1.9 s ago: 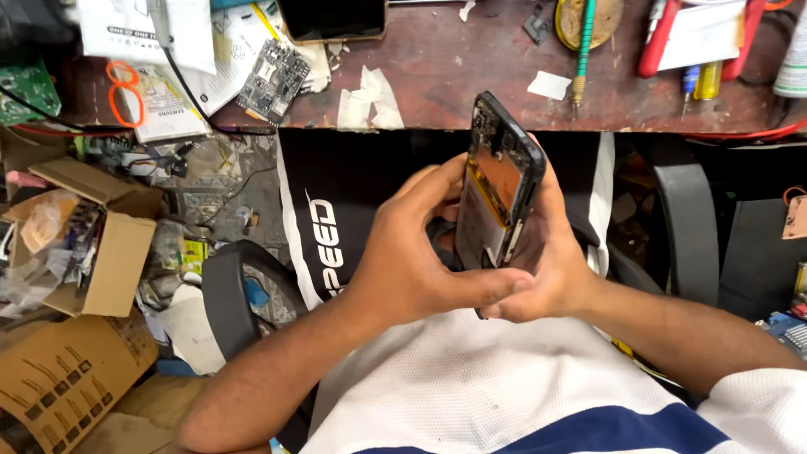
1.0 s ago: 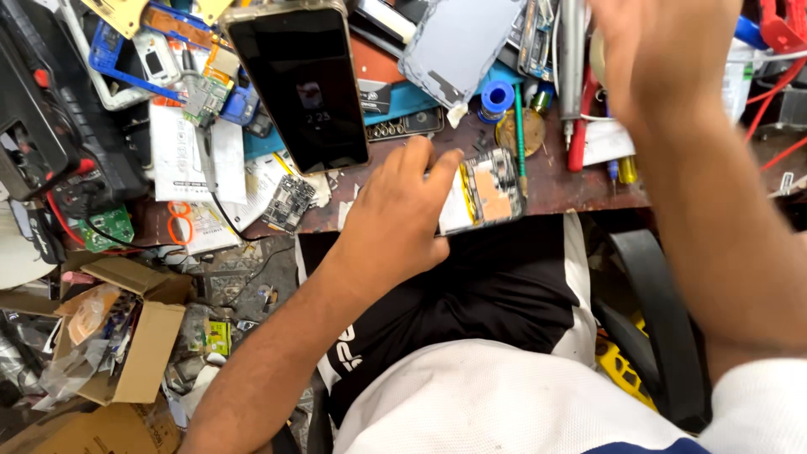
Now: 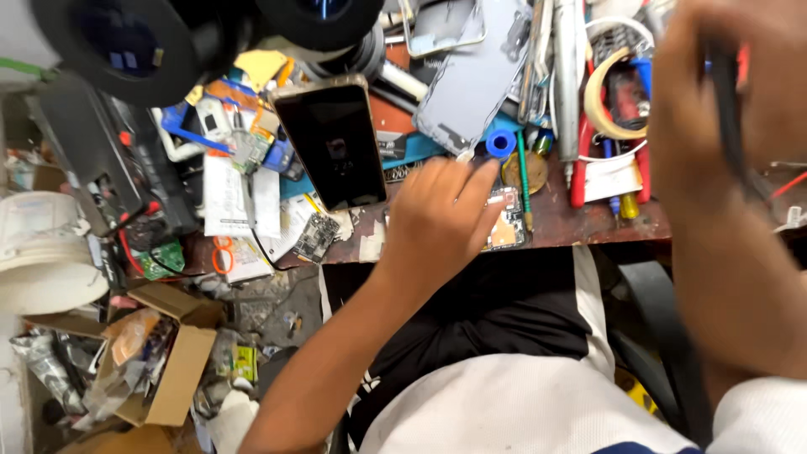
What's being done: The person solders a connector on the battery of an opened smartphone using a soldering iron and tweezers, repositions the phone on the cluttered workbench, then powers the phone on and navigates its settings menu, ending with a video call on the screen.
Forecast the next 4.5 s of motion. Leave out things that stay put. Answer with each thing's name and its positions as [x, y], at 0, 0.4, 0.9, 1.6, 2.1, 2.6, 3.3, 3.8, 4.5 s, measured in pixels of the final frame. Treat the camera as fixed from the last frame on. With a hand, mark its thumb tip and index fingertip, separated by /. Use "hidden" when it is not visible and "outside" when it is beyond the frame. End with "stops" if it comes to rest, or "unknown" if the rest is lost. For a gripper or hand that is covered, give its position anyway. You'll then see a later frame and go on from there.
black-handled soldering iron: [728, 113] [762, 254] [677, 250] [549, 279] [498, 272] [502, 270] [513, 286] [503, 296] [504, 298]
silver metal tweezers: hidden hidden [545, 14] [326, 312] [353, 305] [347, 308] stops
left hand: [507, 203]/[495, 163] [545, 8]/[542, 2] [514, 74]/[511, 75] [367, 278]/[360, 256] [394, 276]/[384, 266] [392, 276]/[379, 276] [394, 277]/[378, 280] stops
right hand: [708, 3]/outside [748, 293]/[800, 250] [668, 277]/[686, 240] [539, 279]/[542, 266] [475, 262]/[477, 247] [484, 266]/[486, 248] [493, 280]/[495, 260] [479, 290]/[485, 276] [479, 291]/[490, 281]

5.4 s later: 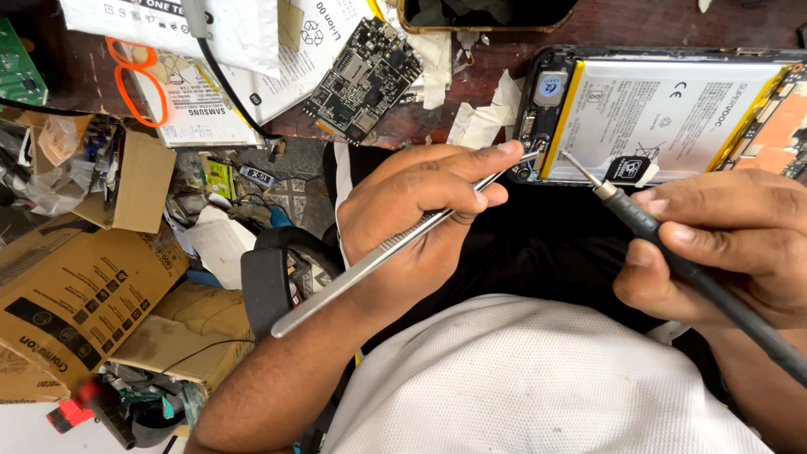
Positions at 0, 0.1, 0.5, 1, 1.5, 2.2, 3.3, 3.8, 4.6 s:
black-handled soldering iron: [681, 259] [680, 257] [673, 256] [666, 255] [664, 257] [659, 258] [659, 253] stops
silver metal tweezers: [401, 243] [405, 250] [415, 265] [436, 284] [431, 285] [416, 279] [417, 283] [418, 287] [397, 286]
left hand: [494, 191]/[472, 201] [497, 195]/[472, 200] [510, 201]/[482, 206] [530, 203]/[504, 207] [531, 202]/[504, 199] [524, 197]/[505, 190] [528, 197]/[508, 193] [530, 197]/[509, 197] [516, 202]/[488, 195]
right hand: [627, 236]/[678, 231] [632, 232]/[678, 227] [625, 232]/[674, 225] [617, 231]/[663, 226] [615, 233]/[658, 225] [615, 239]/[651, 224] [612, 235]/[654, 226] [622, 239]/[663, 222] [624, 234]/[666, 224]

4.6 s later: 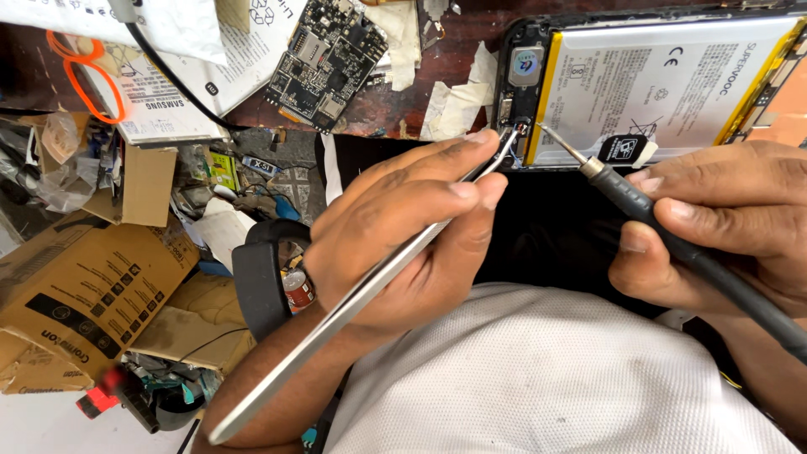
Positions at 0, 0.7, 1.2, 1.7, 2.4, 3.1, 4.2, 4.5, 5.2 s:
opened smartphone with exposed battery: [663, 88] [663, 88] [663, 88] [663, 88] [659, 85] [664, 104] [577, 195] [592, 207] [567, 199]
silver metal tweezers: [373, 282] [366, 290] [414, 251] outside hidden hidden hidden hidden hidden
left hand: [500, 189]/[466, 183] [456, 217]/[439, 197] [463, 226]/[448, 207] outside [654, 164]/outside [613, 181]/[714, 7] [432, 209]/[644, 182] [447, 236]/[651, 191] [440, 271]/[646, 175]

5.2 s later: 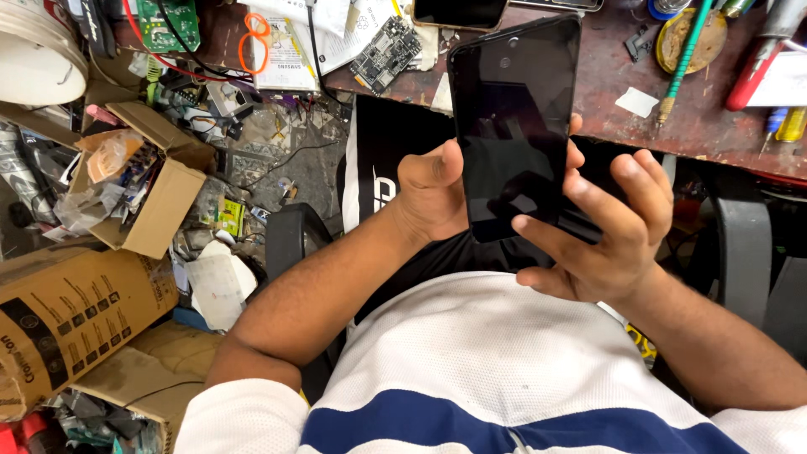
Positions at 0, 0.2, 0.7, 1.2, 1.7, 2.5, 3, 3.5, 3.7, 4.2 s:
opened smartphone with exposed battery: [514, 129] [514, 128] [521, 131] [517, 141] [527, 154] [520, 144] [515, 139] [511, 137] stops
left hand: [442, 151]/[560, 134] [443, 152]/[556, 132] [445, 156]/[554, 135] [453, 159]/[565, 140] [465, 171]/[557, 142] [451, 165]/[561, 142] [448, 160]/[563, 135] [445, 161]/[561, 133] unknown
right hand: [513, 282]/[518, 218] [504, 273]/[520, 220] [499, 259]/[500, 197] [518, 240]/[553, 176] [496, 259]/[508, 197] [527, 255]/[560, 200] [514, 242]/[545, 195] [553, 233]/[589, 196] [558, 233]/[593, 195] [566, 228]/[600, 192]

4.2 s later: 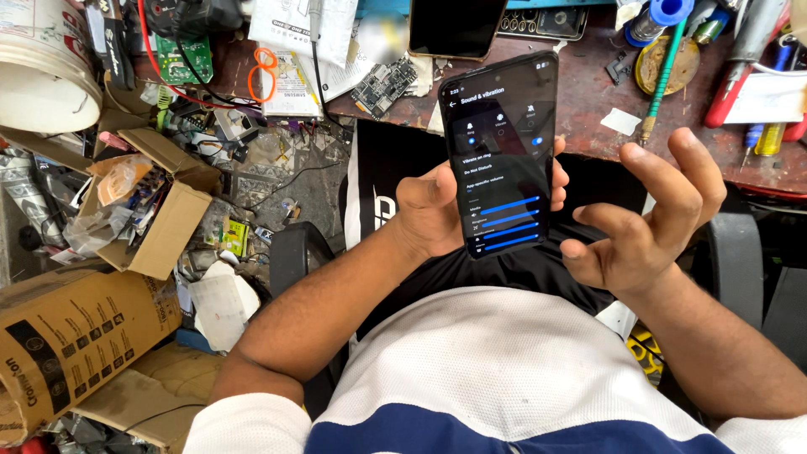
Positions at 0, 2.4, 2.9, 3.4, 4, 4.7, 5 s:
opened smartphone with exposed battery: [501, 153] hidden hidden hidden [446, 196] [445, 196] [439, 194]
right hand: [560, 241]/[591, 206] [534, 241]/[553, 206] [531, 240]/[550, 206] [547, 231]/[569, 196] [530, 302]/[533, 241] [551, 245]/[567, 202] [551, 241]/[560, 202]

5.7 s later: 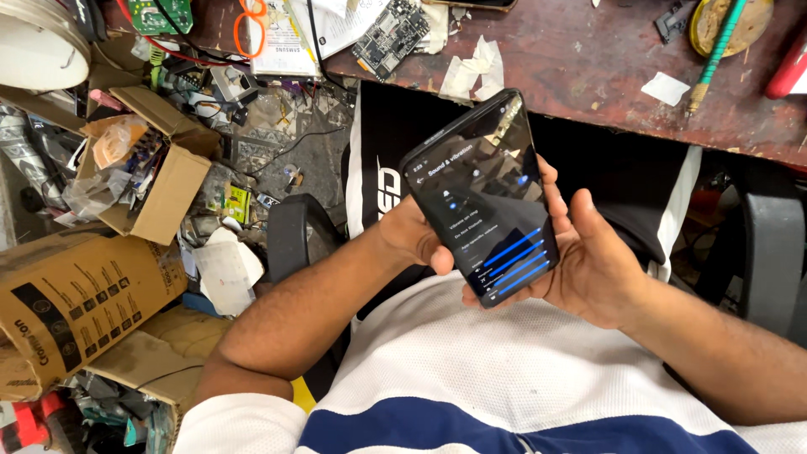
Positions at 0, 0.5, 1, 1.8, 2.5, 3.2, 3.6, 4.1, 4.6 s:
opened smartphone with exposed battery: [482, 197] [479, 200] [479, 200] [479, 199] [484, 191] [485, 172] [530, 153] [555, 100] [579, 72]
left hand: [443, 264]/[517, 163] [444, 271]/[528, 178] [448, 270]/[530, 178] [447, 267]/[529, 177] [450, 252]/[524, 160] [496, 247]/[513, 125] [521, 196]/[532, 99] [546, 143]/[572, 51] [572, 135]/outside
right hand: [594, 187]/[519, 161] [578, 191]/[475, 219] [581, 191]/[518, 159] [578, 190]/[513, 158] [569, 175]/[485, 180] [582, 168]/[554, 130] [664, 147]/[712, 86] [705, 98]/[762, 52] outside

